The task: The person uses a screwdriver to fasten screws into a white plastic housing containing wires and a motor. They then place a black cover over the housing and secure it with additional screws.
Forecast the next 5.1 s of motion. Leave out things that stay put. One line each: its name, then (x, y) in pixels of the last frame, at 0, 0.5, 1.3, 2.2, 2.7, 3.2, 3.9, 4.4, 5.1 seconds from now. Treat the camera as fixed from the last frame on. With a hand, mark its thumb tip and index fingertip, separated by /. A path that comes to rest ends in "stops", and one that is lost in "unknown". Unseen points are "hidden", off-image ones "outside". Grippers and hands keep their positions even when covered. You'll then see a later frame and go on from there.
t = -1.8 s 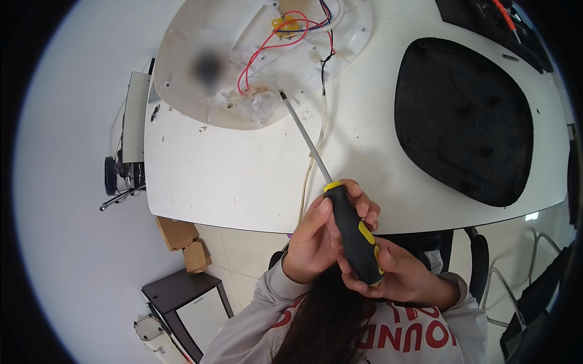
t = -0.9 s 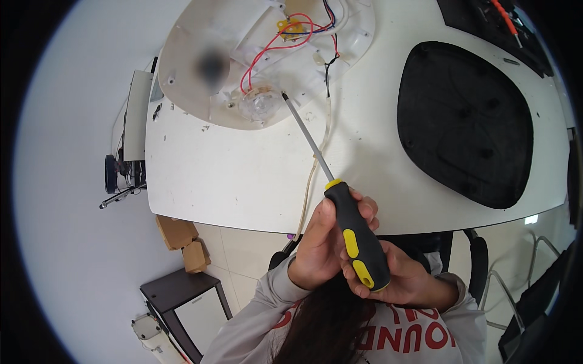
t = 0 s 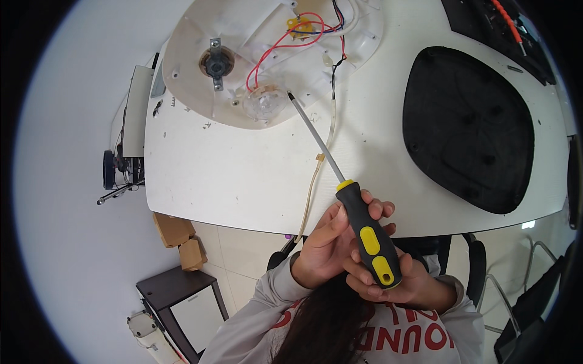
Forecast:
black and yellow screwdriver: (345, 186) (353, 184) (367, 190) (416, 214) (374, 230) (370, 229) (368, 227) (367, 228) (372, 229)
small metal screw: hidden hidden (207, 126) (203, 160) (228, 159) (223, 159) (226, 158) (226, 161) (222, 165)
left hand: (336, 213)/(365, 199) (343, 209)/(384, 196) (202, 129)/(199, 119) (191, 165)/(191, 148) (212, 165)/(218, 161) (213, 163)/(219, 161) (215, 159)/(221, 160) (220, 162)/(221, 162) (216, 170)/(214, 163)
right hand: (417, 249)/(346, 260) (420, 238)/(358, 255) (419, 248)/(368, 254) (425, 281)/(425, 221) (405, 281)/(403, 230) (400, 279)/(398, 229) (399, 277)/(398, 228) (398, 277)/(397, 228) (405, 277)/(401, 228)

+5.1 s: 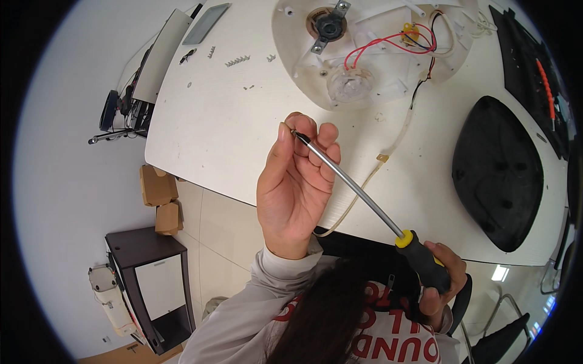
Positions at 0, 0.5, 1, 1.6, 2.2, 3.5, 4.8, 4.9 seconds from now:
black and yellow screwdriver: (404, 238) (403, 239) (406, 237) (395, 241) (410, 227) (407, 221) (399, 219) (397, 219)
small metal screw: (292, 131) (292, 132) (293, 130) (298, 116) (354, 85) (354, 81) (348, 80) (348, 80)
left hand: (279, 134)/(287, 125) (282, 136)/(284, 127) (272, 131)/(293, 126) (288, 124)/(296, 111) (372, 133)/(416, 113) (367, 125)/(413, 109) (385, 229)/(405, 218) (387, 236)/(404, 227)
right hand: (428, 288)/(428, 243) (424, 288)/(428, 243) (425, 289)/(442, 246) (395, 305)/(420, 307) (391, 294)/(414, 318) (389, 289)/(404, 313) (379, 290)/(378, 331) (376, 292)/(374, 334)

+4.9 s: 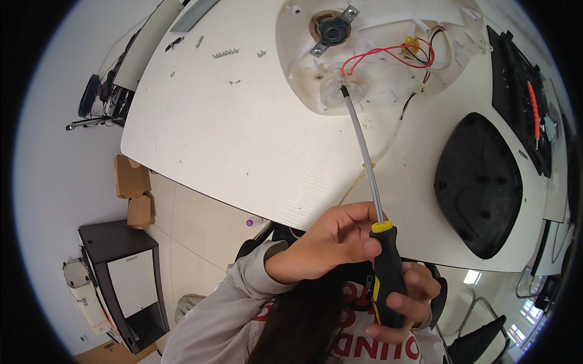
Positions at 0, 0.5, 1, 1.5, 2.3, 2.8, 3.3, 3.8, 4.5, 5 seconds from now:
left hand: (375, 244)/(388, 234) (363, 250)/(395, 232) (362, 261)/(389, 242) (355, 279)/(391, 243) (366, 277)/(400, 238) (364, 276)/(396, 243) (362, 273)/(398, 240) (361, 262)/(397, 245) (347, 266)/(396, 248) (356, 269)/(400, 244)
right hand: (358, 295)/(362, 337) (355, 317)/(370, 349) (344, 315)/(379, 334) (341, 326)/(364, 347) (353, 345)/(365, 359) (346, 311)/(355, 345) (349, 339)/outside (351, 326)/(346, 348) (346, 348)/(344, 353) (355, 326)/(365, 347)

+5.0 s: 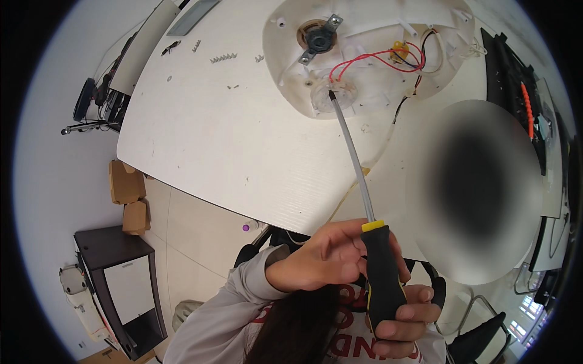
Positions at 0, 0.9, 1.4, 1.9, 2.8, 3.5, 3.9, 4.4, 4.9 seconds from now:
black and yellow screwdriver: (373, 226) (365, 229) (365, 229) (372, 226) (370, 227) (378, 220) (395, 225) (398, 232) (411, 224)
left hand: (359, 270)/(399, 244) (346, 282)/(388, 243) (344, 296)/(387, 256) (354, 294)/(399, 245) (356, 282)/(389, 224) (294, 109)/(244, 72) (333, 107)/(287, 65) (335, 108)/(290, 73) (337, 108)/(290, 74)
right hand: (358, 327)/(370, 347) (342, 342)/outside (347, 342)/(362, 362) (355, 322)/(362, 359) (352, 336)/(349, 360) (353, 323)/(392, 357) (380, 310)/(404, 356) (379, 325)/(402, 356) (398, 341)/(420, 349)

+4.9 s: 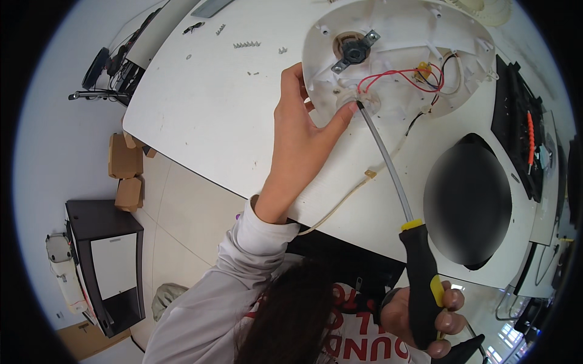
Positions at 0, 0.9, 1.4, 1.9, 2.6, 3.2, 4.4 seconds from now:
right hand: (388, 339)/(410, 347) (383, 328)/(406, 354) (384, 331)/(424, 345) (410, 346)/(457, 338) (399, 330)/outside (399, 330)/outside (398, 332)/(423, 347)

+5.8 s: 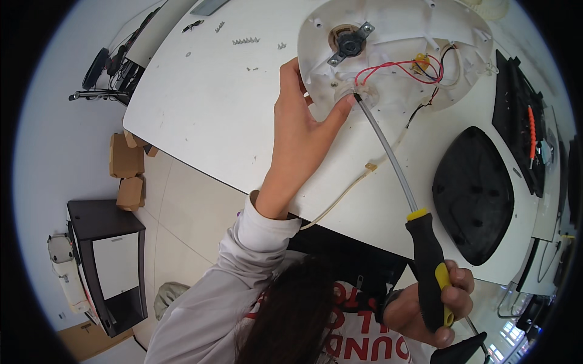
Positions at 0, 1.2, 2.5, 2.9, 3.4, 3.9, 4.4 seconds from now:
black and yellow screwdriver: (417, 215) (420, 216) (473, 218) (470, 237) (459, 250) (459, 256) (468, 253)
white plastic housing with wires: (395, 55) (392, 55) (390, 56) (383, 57) (385, 62) stops
left hand: (351, 99)/(315, 62) (351, 102)/(312, 64) (367, 116)/(329, 69) (367, 123)/(332, 74) (371, 128)/(333, 77) (371, 125)/(336, 79) (368, 122)/(331, 76)
right hand: (411, 326)/(437, 329) (424, 333)/(427, 344) (476, 284)/(521, 270) (460, 284)/(471, 293) (444, 302)/(462, 309) (447, 325)/(468, 326) (444, 331)/(481, 324)

